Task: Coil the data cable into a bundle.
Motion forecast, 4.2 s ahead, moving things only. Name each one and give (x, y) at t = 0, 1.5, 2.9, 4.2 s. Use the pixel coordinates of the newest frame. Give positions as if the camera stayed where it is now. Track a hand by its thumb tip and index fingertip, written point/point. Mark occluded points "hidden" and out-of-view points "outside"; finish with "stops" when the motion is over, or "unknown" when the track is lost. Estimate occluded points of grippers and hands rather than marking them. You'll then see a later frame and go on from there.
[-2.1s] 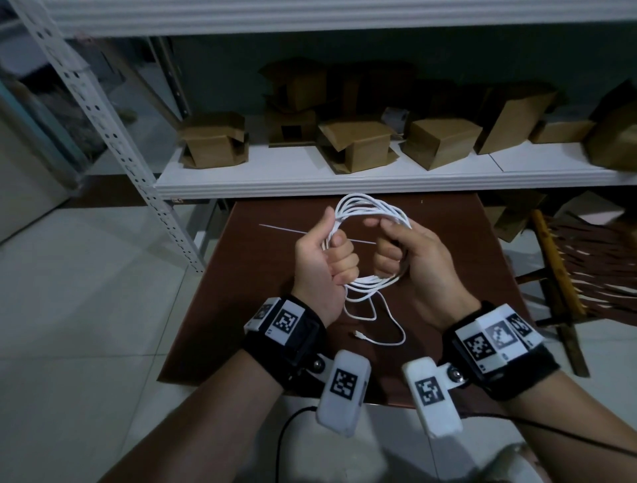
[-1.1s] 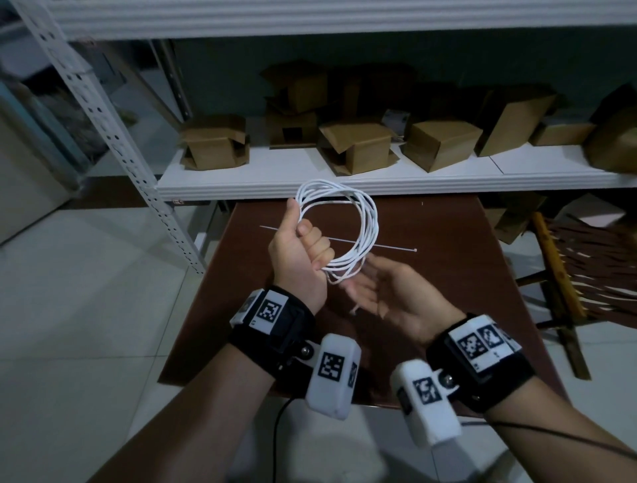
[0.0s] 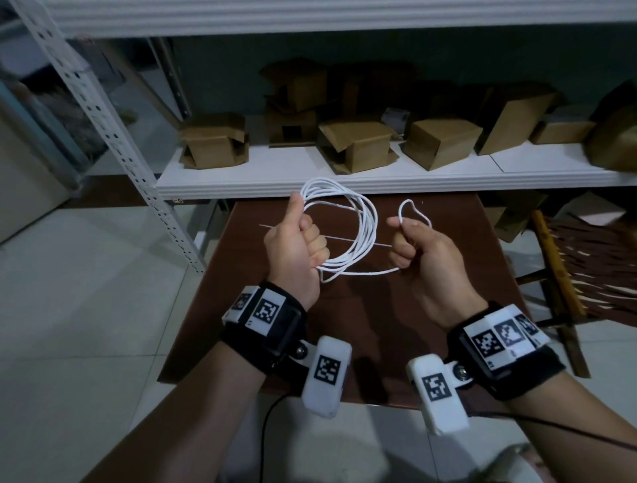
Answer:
white data cable: (339, 228) (370, 249) (371, 271) (380, 255)
left hand: (299, 195)/(302, 228) (336, 210)/(328, 241) (349, 244)/(344, 258) (363, 220)/(369, 235)
right hand: (404, 226)/(391, 224) (384, 224)/(391, 198) (373, 243)/(368, 232) (388, 227)/(391, 223)

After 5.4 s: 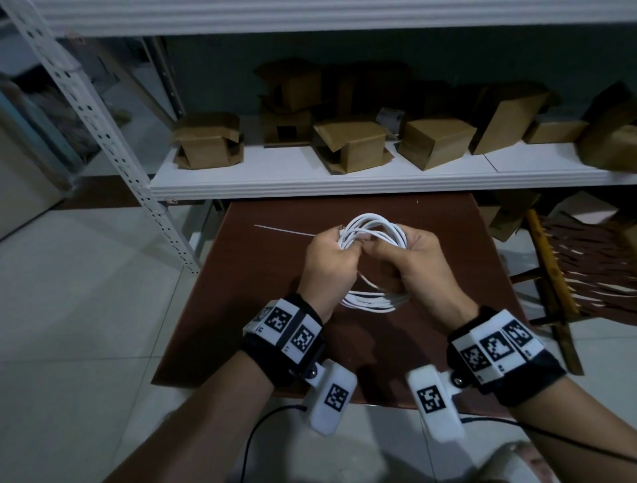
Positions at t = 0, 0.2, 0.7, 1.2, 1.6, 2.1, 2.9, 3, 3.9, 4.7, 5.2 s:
white data cable: (373, 262) (370, 267) (365, 269) (378, 261) (388, 248) (392, 247) (392, 243) (393, 244) (383, 250) (386, 247) (383, 253)
left hand: (359, 239)/(367, 244) (360, 240)/(368, 246) (342, 248)/(345, 248) (372, 248)/(355, 281) (376, 225)/(341, 219) (352, 230)/(360, 250) (360, 226)/(366, 234) (362, 236)/(361, 234) (354, 223)/(362, 237) (357, 249)/(360, 238) (371, 243)/(377, 251)
right hand: (370, 245)/(363, 243) (366, 246)/(361, 250) (359, 247)/(359, 260) (378, 232)/(383, 245) (398, 219)/(397, 229) (401, 218)/(401, 225) (405, 215)/(411, 227) (406, 216)/(409, 228) (390, 223)/(395, 235) (396, 219)/(396, 230) (390, 225)/(389, 236)

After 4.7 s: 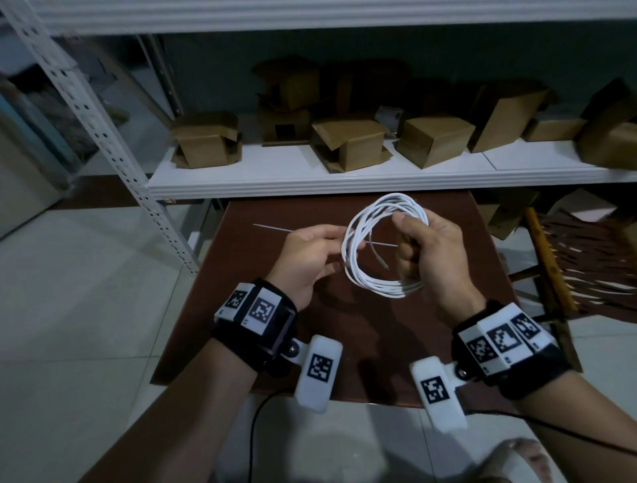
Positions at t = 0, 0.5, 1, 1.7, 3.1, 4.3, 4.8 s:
white data cable: (384, 245) (382, 251) (375, 249) (377, 246) (376, 256) (367, 250) (367, 261)
left hand: (355, 248)/(358, 236) (369, 242)/(375, 249) (356, 226)/(364, 248) (353, 224)/(358, 250) (342, 212)/(362, 240) (330, 208)/(330, 246) (348, 217)/(341, 254)
right hand: (394, 217)/(394, 228) (388, 223)/(387, 234) (377, 223)/(373, 233) (379, 221)/(378, 230) (382, 232)/(402, 245) (395, 208)/(361, 221) (364, 237)/(360, 226)

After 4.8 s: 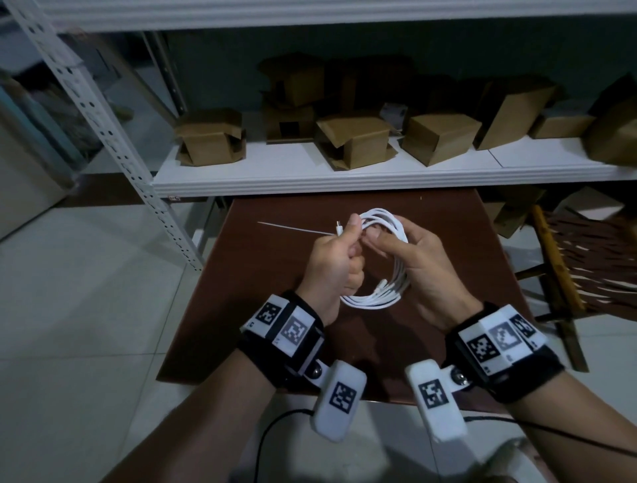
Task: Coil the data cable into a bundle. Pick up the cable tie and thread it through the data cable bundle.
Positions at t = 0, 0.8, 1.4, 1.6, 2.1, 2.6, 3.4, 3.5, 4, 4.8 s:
white data cable: (374, 259) (392, 275) (375, 258) (366, 251) (370, 261) (377, 272) (364, 286) (366, 284) (364, 263) (298, 236)
white cable tie: (330, 234) (330, 234) (330, 234) (330, 234) (330, 234) (330, 234) (330, 234) (330, 234) (330, 234) (299, 230)
left hand: (354, 215)/(348, 252) (380, 227)/(387, 268) (349, 216)/(347, 251) (336, 213)/(335, 245) (333, 212)/(348, 253) (352, 219)/(363, 265) (345, 231)/(353, 267) (352, 227)/(357, 266) (332, 222)/(337, 247) (261, 209)/(268, 224)
right hand: (372, 235)/(366, 224) (396, 212)/(382, 225) (389, 214)/(367, 226) (389, 216)/(370, 230) (391, 216)/(376, 240) (390, 216)/(375, 224) (364, 239)/(357, 249) (368, 236)/(358, 247) (393, 229)/(380, 229) (366, 244)/(369, 243)

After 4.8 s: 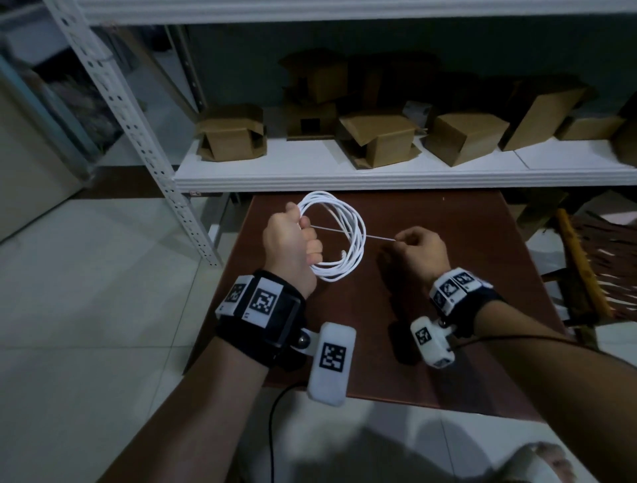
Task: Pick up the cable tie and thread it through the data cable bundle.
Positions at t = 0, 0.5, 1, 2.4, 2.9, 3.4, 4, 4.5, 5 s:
white data cable: (331, 236) (321, 230) (347, 241) (355, 243) (350, 242) (357, 244) (297, 224) (270, 214) (254, 218)
white cable tie: (340, 231) (334, 237) (351, 253) (364, 233) (373, 218) (395, 191) (410, 171) (395, 184) (400, 184)
left hand: (293, 208)/(302, 224) (285, 201)/(293, 216) (311, 209)/(319, 225) (320, 211)/(328, 227) (315, 209)/(325, 227) (323, 211)/(332, 229) (264, 211)/(271, 215) (230, 200)/(244, 207) (219, 214)/(231, 210)
right hand: (392, 245)/(395, 243) (399, 264)/(401, 258) (411, 289)/(415, 289) (413, 278)/(407, 274) (411, 252)/(410, 243) (422, 236)/(423, 230) (485, 219)/(484, 209) (494, 218)/(488, 213) (498, 216)/(498, 209)

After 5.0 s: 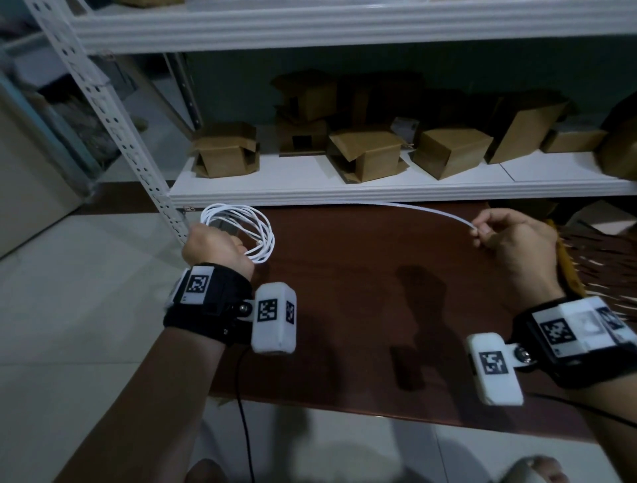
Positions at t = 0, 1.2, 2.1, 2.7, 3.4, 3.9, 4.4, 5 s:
white data cable: (240, 233) (318, 235) (339, 239) (333, 244) (362, 235) (371, 241) (361, 238) (344, 236)
white cable tie: (363, 203) (330, 239) (337, 242) (338, 228) (348, 228) (355, 235) (348, 222) (334, 219)
left hand: (207, 230)/(217, 226) (297, 201)/(285, 229) (300, 205)/(312, 232) (300, 205)/(306, 234) (329, 195)/(333, 228) (337, 200)/(340, 235) (333, 198)/(327, 234) (316, 197)/(311, 231)
right hand: (476, 229)/(473, 222) (437, 236)/(428, 233) (413, 224)/(416, 218) (445, 212)/(452, 206) (405, 242)/(395, 237) (391, 266)/(376, 249) (418, 219)/(403, 220) (413, 220)/(404, 221)

